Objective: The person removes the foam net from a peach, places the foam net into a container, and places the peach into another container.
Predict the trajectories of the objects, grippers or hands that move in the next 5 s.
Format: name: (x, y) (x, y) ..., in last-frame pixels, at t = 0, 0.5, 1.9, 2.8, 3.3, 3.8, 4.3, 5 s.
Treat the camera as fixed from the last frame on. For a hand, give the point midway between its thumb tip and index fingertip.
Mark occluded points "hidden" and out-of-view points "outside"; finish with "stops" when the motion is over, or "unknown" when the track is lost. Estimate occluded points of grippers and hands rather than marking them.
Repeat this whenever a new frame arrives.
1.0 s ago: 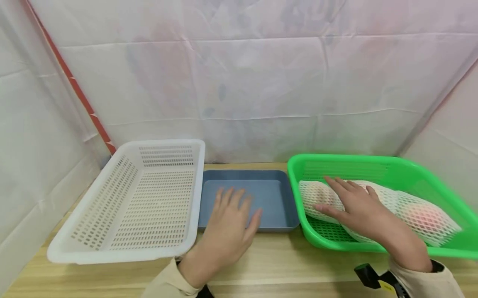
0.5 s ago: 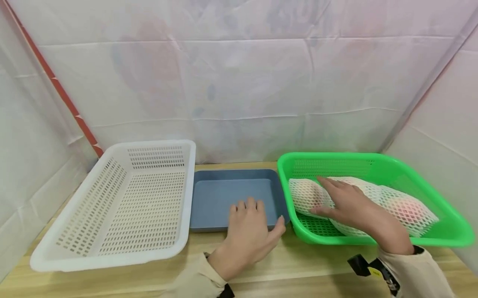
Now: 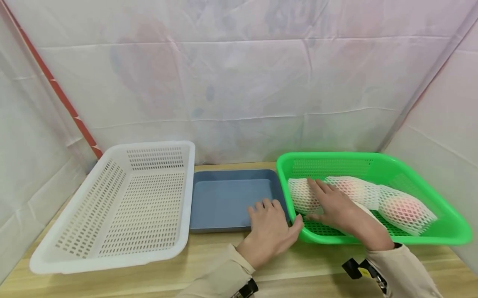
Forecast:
yellow-red peach: (305, 195) (304, 196) (309, 194) (265, 237) (251, 253) (255, 248) (253, 247) (258, 224)
white foam net: (302, 195) (301, 196) (307, 193) (262, 237) (249, 253) (252, 248) (251, 247) (255, 225)
left hand: (296, 216) (300, 218) (300, 213) (232, 246) (222, 249) (224, 250) (226, 250) (237, 237)
right hand: (316, 201) (314, 198) (315, 195) (272, 243) (259, 258) (258, 253) (258, 250) (261, 225)

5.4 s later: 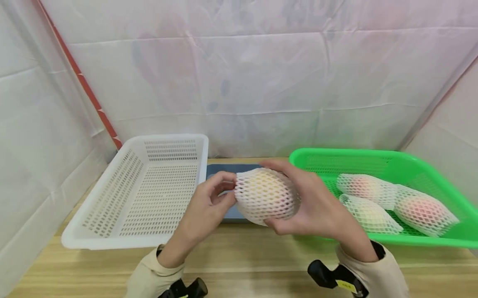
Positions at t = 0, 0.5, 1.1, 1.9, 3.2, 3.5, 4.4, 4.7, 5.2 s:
yellow-red peach: (267, 195) (259, 199) (249, 191) (240, 187) (236, 186) (236, 185) (234, 183) stops
white foam net: (266, 196) (259, 200) (254, 193) (249, 189) (247, 188) (247, 187) (248, 185) (250, 185) (252, 183)
left hand: (250, 191) (253, 193) (246, 191) (239, 190) (236, 187) (235, 187) (233, 185) stops
right hand: (271, 194) (265, 198) (263, 191) (268, 182) (278, 177) (280, 176) (284, 174) stops

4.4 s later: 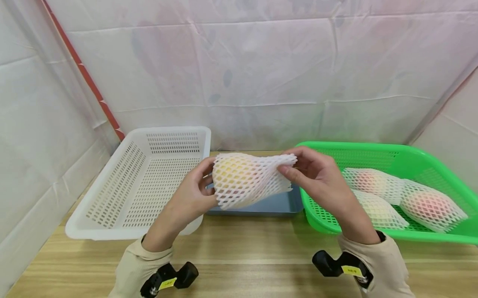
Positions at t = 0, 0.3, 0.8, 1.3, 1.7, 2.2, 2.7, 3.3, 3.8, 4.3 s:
yellow-red peach: (237, 176) (236, 177) (234, 176) (231, 175) (230, 175) (228, 174) (225, 173) (209, 165) (201, 169) (188, 170)
white foam net: (252, 179) (253, 178) (255, 177) (257, 175) (259, 175) (261, 173) (266, 171) (272, 164) (270, 161) (250, 169)
left hand: (236, 178) (237, 178) (235, 177) (232, 174) (232, 174) (232, 174) (231, 172) (215, 164) (205, 166) (192, 168)
right hand: (289, 167) (290, 166) (292, 166) (294, 164) (295, 164) (298, 162) (302, 159) (306, 156) (304, 156) (278, 164)

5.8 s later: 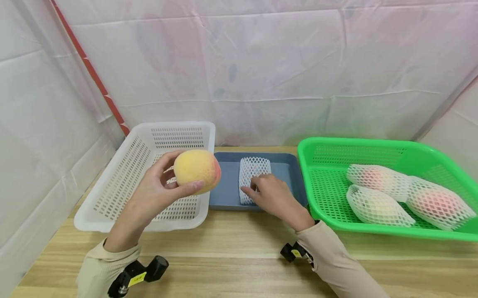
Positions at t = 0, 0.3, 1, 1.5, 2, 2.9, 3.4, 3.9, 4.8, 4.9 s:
yellow-red peach: (197, 171) (197, 171) (181, 177) (174, 179) (169, 180) (156, 194) (161, 201) (165, 203) (157, 203) (157, 203)
left hand: (202, 170) (200, 170) (181, 175) (174, 176) (170, 179) (157, 196) (162, 203) (163, 203) (164, 197) (164, 196)
right hand: (253, 194) (256, 190) (220, 205) (208, 205) stops

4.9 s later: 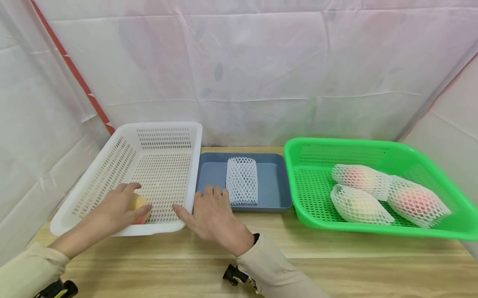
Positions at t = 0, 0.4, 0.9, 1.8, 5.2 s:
pale peach in foam net: (360, 205) (360, 205) (360, 205) (360, 205) (346, 197)
left hand: (149, 199) (154, 199) (159, 199) (195, 203) (303, 199)
right hand: (194, 207) (193, 208) (195, 205) (256, 189) (357, 199)

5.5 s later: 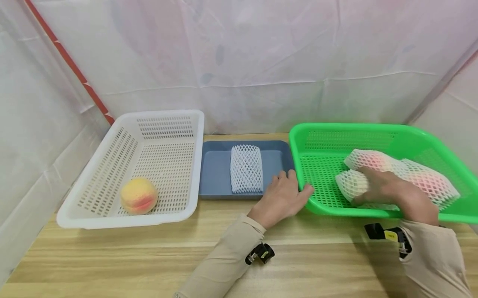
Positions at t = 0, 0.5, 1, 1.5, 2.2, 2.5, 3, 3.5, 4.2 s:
pale peach in foam net: (356, 185) (352, 178) (344, 168) (340, 166) (325, 169) (284, 199) (257, 229) (259, 229) (260, 232)
left hand: (311, 187) (310, 180) (290, 170) (269, 172) (254, 193) (242, 212) (227, 220) stops
right hand: (366, 186) (368, 179) (359, 170) (354, 167) (334, 171) (294, 202) (271, 229) stops

